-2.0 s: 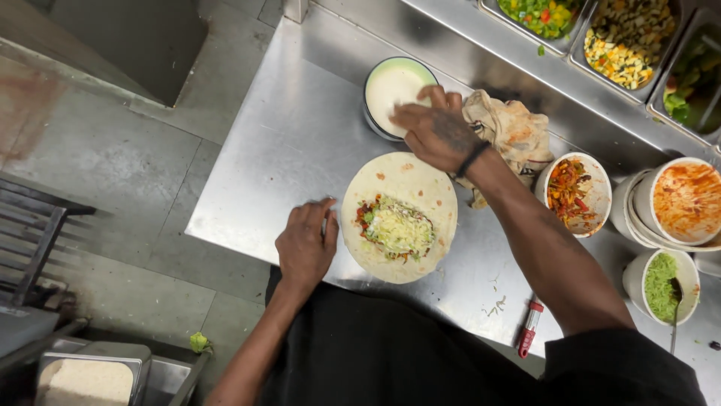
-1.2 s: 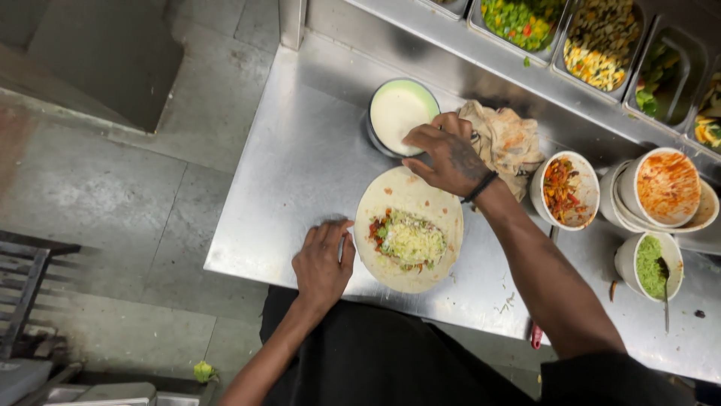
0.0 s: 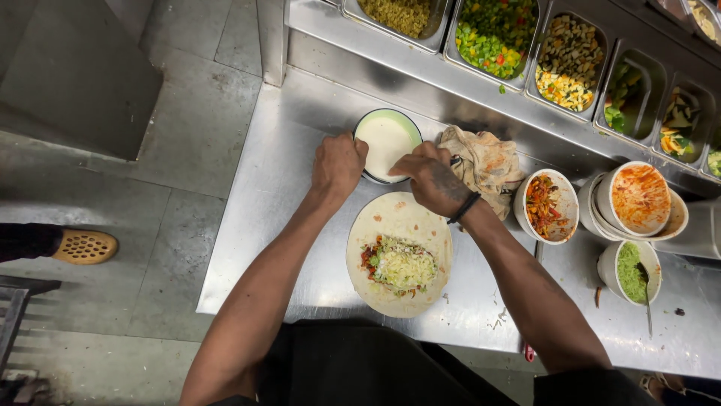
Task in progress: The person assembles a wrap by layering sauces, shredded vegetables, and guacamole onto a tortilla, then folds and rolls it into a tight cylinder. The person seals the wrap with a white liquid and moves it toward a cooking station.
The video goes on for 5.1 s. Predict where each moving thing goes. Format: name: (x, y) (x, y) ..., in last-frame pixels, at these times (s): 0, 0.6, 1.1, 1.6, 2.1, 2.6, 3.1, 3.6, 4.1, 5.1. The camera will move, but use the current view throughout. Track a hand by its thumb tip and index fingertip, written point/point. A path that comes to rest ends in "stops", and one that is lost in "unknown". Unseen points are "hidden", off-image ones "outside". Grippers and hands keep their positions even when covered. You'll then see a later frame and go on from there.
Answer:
left hand: (361, 141)/(353, 151) (328, 176)/(328, 170) (321, 238)/(321, 219) (318, 251)/(319, 231) (294, 266)/(291, 244) (295, 257)/(293, 241) (335, 252)/(327, 231) (350, 238)/(342, 222) (354, 234)/(345, 224) (374, 242)/(376, 229)
right hand: (419, 181)/(393, 176) (459, 213)/(444, 197) (457, 269)/(441, 248) (425, 243)/(411, 218) (397, 178)/(396, 162) (384, 237)/(375, 212) (406, 233)/(397, 224) (437, 259)/(448, 247) (435, 255)/(439, 247) (429, 253)/(430, 244)

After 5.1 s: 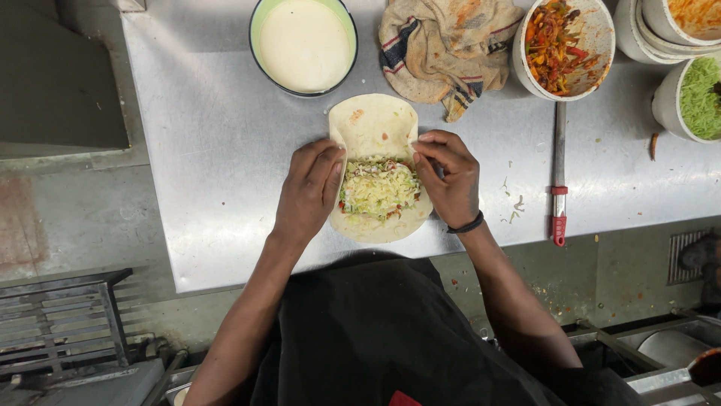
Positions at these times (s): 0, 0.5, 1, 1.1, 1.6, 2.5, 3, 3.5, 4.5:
left hand: (342, 166)/(341, 150) (345, 169)/(343, 146) (337, 167)/(339, 147) (337, 166)/(339, 146) (338, 168)/(338, 140) (330, 204)/(324, 177) (339, 206)/(336, 182) (333, 216)/(342, 186) (338, 225)/(338, 192)
right hand: (418, 156)/(416, 145) (411, 155)/(410, 144) (408, 155)/(406, 129) (410, 158)/(406, 130) (411, 168)/(408, 130) (424, 200)/(431, 173) (430, 191)/(427, 172) (428, 209)/(421, 171) (411, 226)/(415, 159)

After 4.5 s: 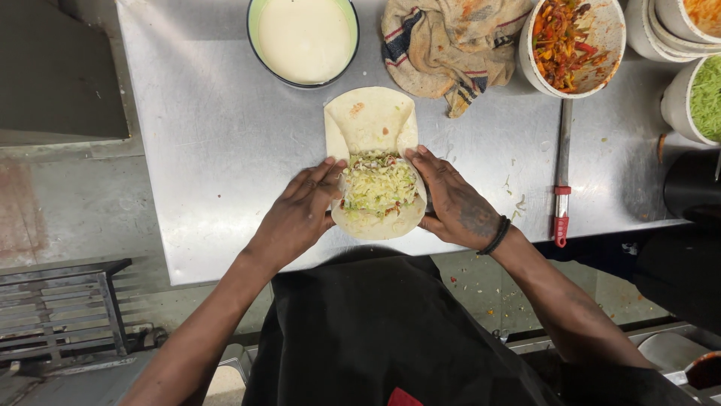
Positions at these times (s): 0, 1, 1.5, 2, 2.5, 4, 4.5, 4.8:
filled tortilla wrap: (375, 165) (375, 165) (374, 165) (375, 164) (376, 163) (375, 151) stops
left hand: (336, 221)/(336, 187) (342, 215)/(336, 207) (352, 224)/(337, 207) (356, 220)/(338, 206) (360, 216)/(341, 204) (394, 202)/(390, 176) (390, 178)/(386, 165) (387, 168)/(388, 149)
right hand: (410, 223)/(415, 155) (412, 220)/(408, 159) (412, 213)/(399, 164) (414, 212)/(400, 163) (408, 215)/(397, 161) (406, 190)/(399, 168) (409, 178)/(403, 163) (410, 173)/(407, 162)

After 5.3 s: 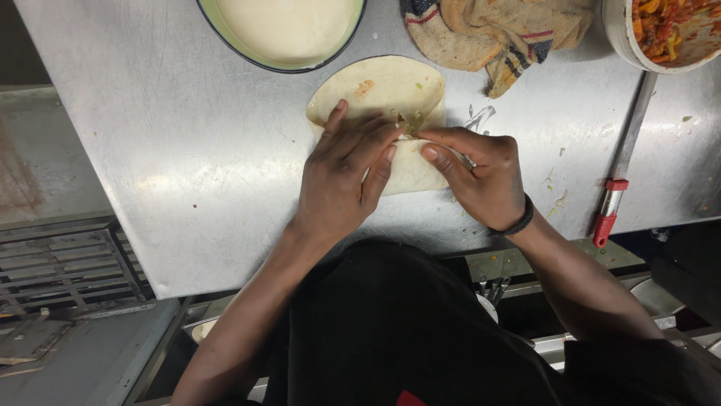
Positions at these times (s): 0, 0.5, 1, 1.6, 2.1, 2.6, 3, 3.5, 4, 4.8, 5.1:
left hand: (391, 150)/(398, 127) (415, 176)/(408, 143) (403, 160)/(402, 140) (402, 159)/(401, 138) (397, 148)/(395, 126) (406, 153)/(396, 128) (400, 188)/(379, 138) (360, 183)/(328, 138) (332, 163)/(328, 150) (392, 154)/(373, 123) (408, 173)/(396, 127)
right hand: (424, 152)/(421, 133) (424, 141)/(419, 125) (460, 172)/(462, 154) (452, 145)/(460, 134) (389, 200)/(409, 129) (383, 187)/(402, 123) (391, 184)/(400, 119) (385, 187)/(403, 119) (386, 184)/(404, 121) (387, 186)/(404, 117) (387, 186)/(401, 125)

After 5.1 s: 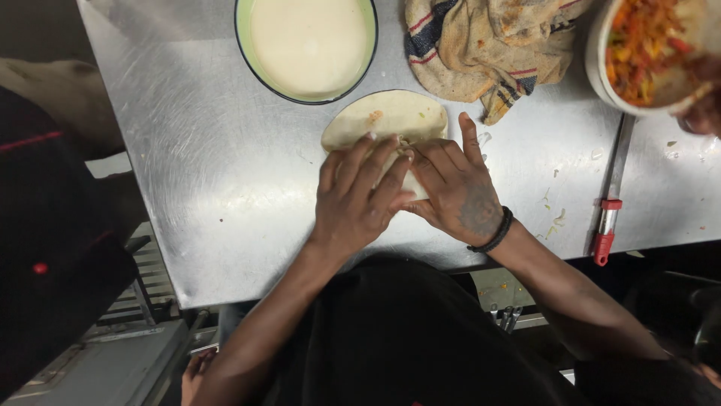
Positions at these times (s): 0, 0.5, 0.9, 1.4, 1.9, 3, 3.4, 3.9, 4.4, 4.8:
filled tortilla wrap: (389, 150) (388, 148) (389, 147) (386, 144) (388, 144) (386, 138) (388, 134) (386, 142) stops
left hand: (414, 194)/(402, 152) (407, 179)/(392, 147) (403, 175)/(394, 147) (411, 185)/(392, 148) (400, 168)/(387, 143) (397, 172)/(387, 123) (386, 156)/(387, 118) (359, 178)/(330, 144) (357, 162)/(349, 152) (356, 159)/(337, 144)
right hand: (394, 207)/(407, 151) (403, 203)/(406, 137) (405, 203)/(403, 146) (407, 196)/(403, 145) (401, 194)/(404, 143) (396, 179)/(401, 121) stops

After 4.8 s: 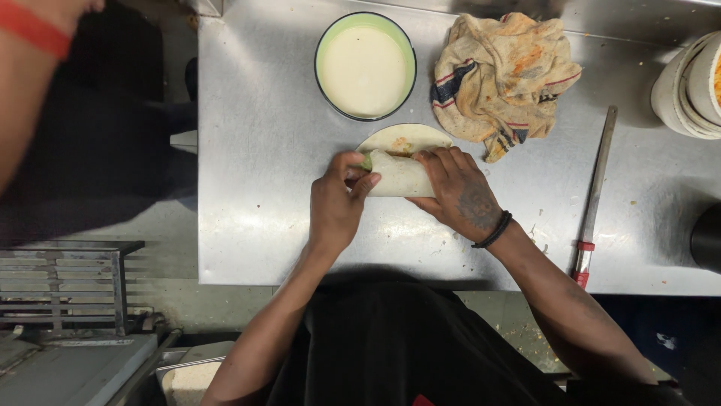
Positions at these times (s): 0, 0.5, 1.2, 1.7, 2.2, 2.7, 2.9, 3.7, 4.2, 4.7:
filled tortilla wrap: (408, 167) (406, 167) (405, 167) (409, 168) (410, 169) (408, 168) (410, 168) (414, 171) (419, 170) (423, 167)
left hand: (378, 176)/(363, 163) (383, 178)/(356, 154) (359, 183)/(352, 155) (363, 163)/(368, 148) (358, 167)/(370, 145) (412, 203)/(404, 155) (410, 211)/(401, 154) (412, 205)/(397, 156) (417, 205)/(402, 152) (423, 198)/(408, 145)
right hand: (411, 201)/(419, 152) (410, 202)/(419, 153) (411, 201)/(420, 153) (412, 201)/(420, 153) (412, 202)/(420, 155) (411, 205)/(419, 156) (408, 205)/(418, 156) (440, 165)/(413, 154) (443, 132)/(420, 114) (405, 132)/(393, 88)

